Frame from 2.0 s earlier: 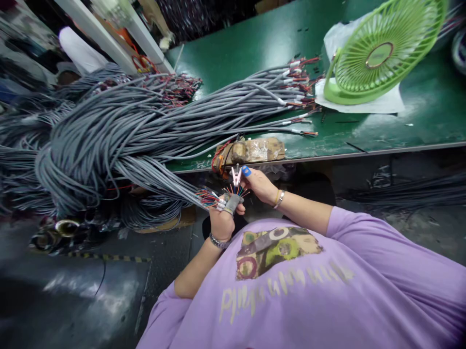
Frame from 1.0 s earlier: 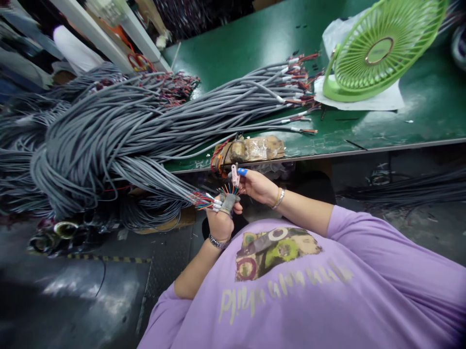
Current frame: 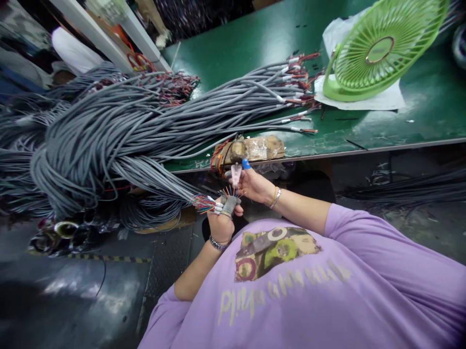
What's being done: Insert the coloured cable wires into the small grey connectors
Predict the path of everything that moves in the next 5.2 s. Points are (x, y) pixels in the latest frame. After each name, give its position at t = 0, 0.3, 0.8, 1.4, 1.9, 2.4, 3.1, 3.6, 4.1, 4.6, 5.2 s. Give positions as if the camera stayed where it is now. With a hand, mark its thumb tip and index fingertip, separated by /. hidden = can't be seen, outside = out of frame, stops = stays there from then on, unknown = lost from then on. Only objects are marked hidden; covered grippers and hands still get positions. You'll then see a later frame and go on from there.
right hand: (241, 158)/(231, 175) (236, 166)/(230, 174) (239, 163)/(238, 178) (238, 159)/(232, 174) (241, 164)/(232, 183) (235, 165)/(235, 177) (236, 159)/(233, 173) (245, 159)/(232, 178) (238, 159)/(233, 176) (235, 160)/(236, 176) (234, 183)/(237, 194)

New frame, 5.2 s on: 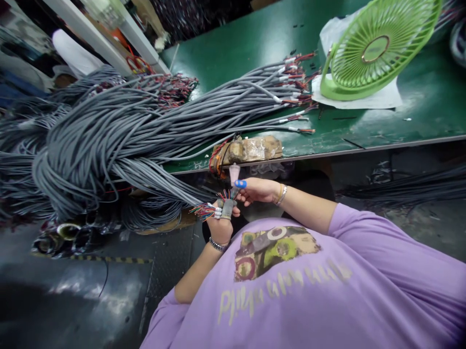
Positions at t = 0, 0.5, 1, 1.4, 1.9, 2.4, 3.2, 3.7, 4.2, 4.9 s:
bunch of grey cables with coloured wire ends: (171, 187) (173, 185) (172, 186) (170, 185) (173, 186) (170, 185) (171, 185) (172, 185) (170, 187) (166, 202)
left hand: (230, 200)/(232, 206) (242, 204)/(243, 211) (237, 202)/(239, 208) (234, 194)/(238, 198) (237, 192)/(239, 198) (231, 195)/(234, 198) (233, 194)/(236, 196) (234, 194)/(237, 197) (230, 201)/(236, 201) (248, 218)/(245, 206)
right hand: (232, 183)/(236, 194) (235, 196)/(239, 196) (232, 197)/(239, 197) (235, 166)/(235, 180) (235, 158)/(229, 174) (232, 167)/(229, 175) (238, 159)/(230, 178) (236, 156)/(229, 174) (244, 167)/(241, 180) (235, 214)/(238, 210)

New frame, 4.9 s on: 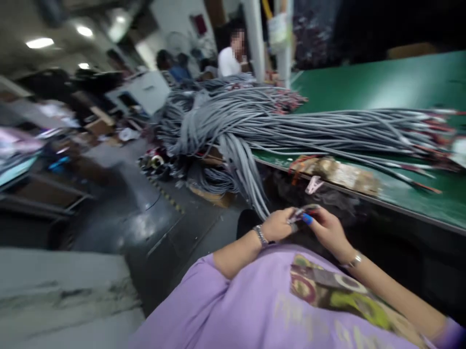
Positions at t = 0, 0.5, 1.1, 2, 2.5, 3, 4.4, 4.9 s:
bunch of grey cables with coloured wire ends: (246, 174) (240, 181) (259, 171) (259, 168) (255, 164) (256, 166) (258, 168) (257, 163)
left hand: (300, 228)/(301, 217) (297, 213)/(302, 207) (308, 227)/(300, 233) (305, 216)/(301, 220) (294, 202)/(292, 207) (297, 208)/(295, 215) (292, 207)/(290, 211) (294, 202)/(290, 206)
right hand: (299, 215)/(299, 214) (308, 224)/(306, 223) (306, 216)/(305, 218) (303, 206)/(306, 210) (306, 204)/(306, 208) (300, 202)/(301, 207) (299, 204)/(299, 206) (312, 195)/(309, 202)

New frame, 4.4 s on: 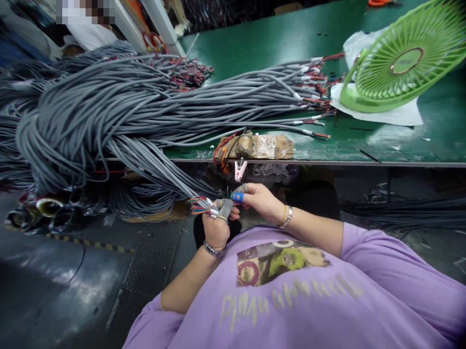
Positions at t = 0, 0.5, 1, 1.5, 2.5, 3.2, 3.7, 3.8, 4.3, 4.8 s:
bunch of grey cables with coloured wire ends: (166, 175) (160, 171) (159, 165) (165, 167) (163, 166) (163, 170) (161, 170) stops
left hand: (230, 202)/(231, 206) (226, 198)/(227, 203) (239, 192)/(237, 199) (242, 191)/(239, 198) (237, 190)/(236, 196) (238, 193)/(238, 202) (236, 191)/(237, 200) (237, 190)/(238, 199) (238, 191)/(239, 198) (234, 191)/(233, 199)
right hand: (232, 198)/(236, 198) (244, 181)/(245, 188) (242, 158)/(233, 173) (244, 155)/(234, 171) (242, 156)/(236, 174) (248, 153)/(233, 168) (240, 160)/(233, 171) (241, 157)/(232, 170) (242, 155)/(233, 168) (240, 164)/(235, 170)

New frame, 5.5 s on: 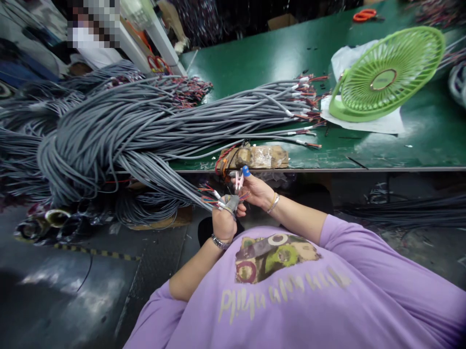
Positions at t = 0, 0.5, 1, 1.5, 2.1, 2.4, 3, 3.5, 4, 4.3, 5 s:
left hand: (238, 195)/(237, 203) (236, 201)/(236, 206) (236, 196)/(236, 203) (237, 198)/(236, 203) (233, 198)/(232, 203) (234, 196)/(235, 202) (236, 198)/(236, 203) (235, 198)/(235, 205) (233, 205)/(233, 209) (237, 207)/(236, 211) (238, 206)/(237, 210)
right hand: (242, 163)/(236, 177) (245, 166)/(236, 180) (244, 168)/(237, 181) (241, 166)/(236, 178) (243, 166)/(236, 180) (244, 165)/(237, 180) (242, 165)/(237, 176) (243, 165)/(237, 176) (245, 173)/(240, 188) (240, 196)/(245, 198) (243, 196)/(245, 196)

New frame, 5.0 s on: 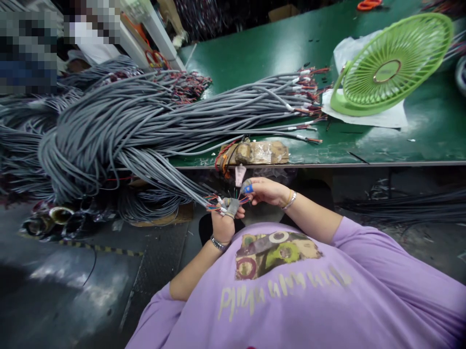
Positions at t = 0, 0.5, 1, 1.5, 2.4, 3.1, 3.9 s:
right hand: (242, 192)/(245, 192) (241, 200)/(242, 198) (238, 200)/(243, 199) (240, 202)/(242, 199) (245, 187)/(244, 189) (235, 199)/(240, 199) (240, 195)/(245, 195)

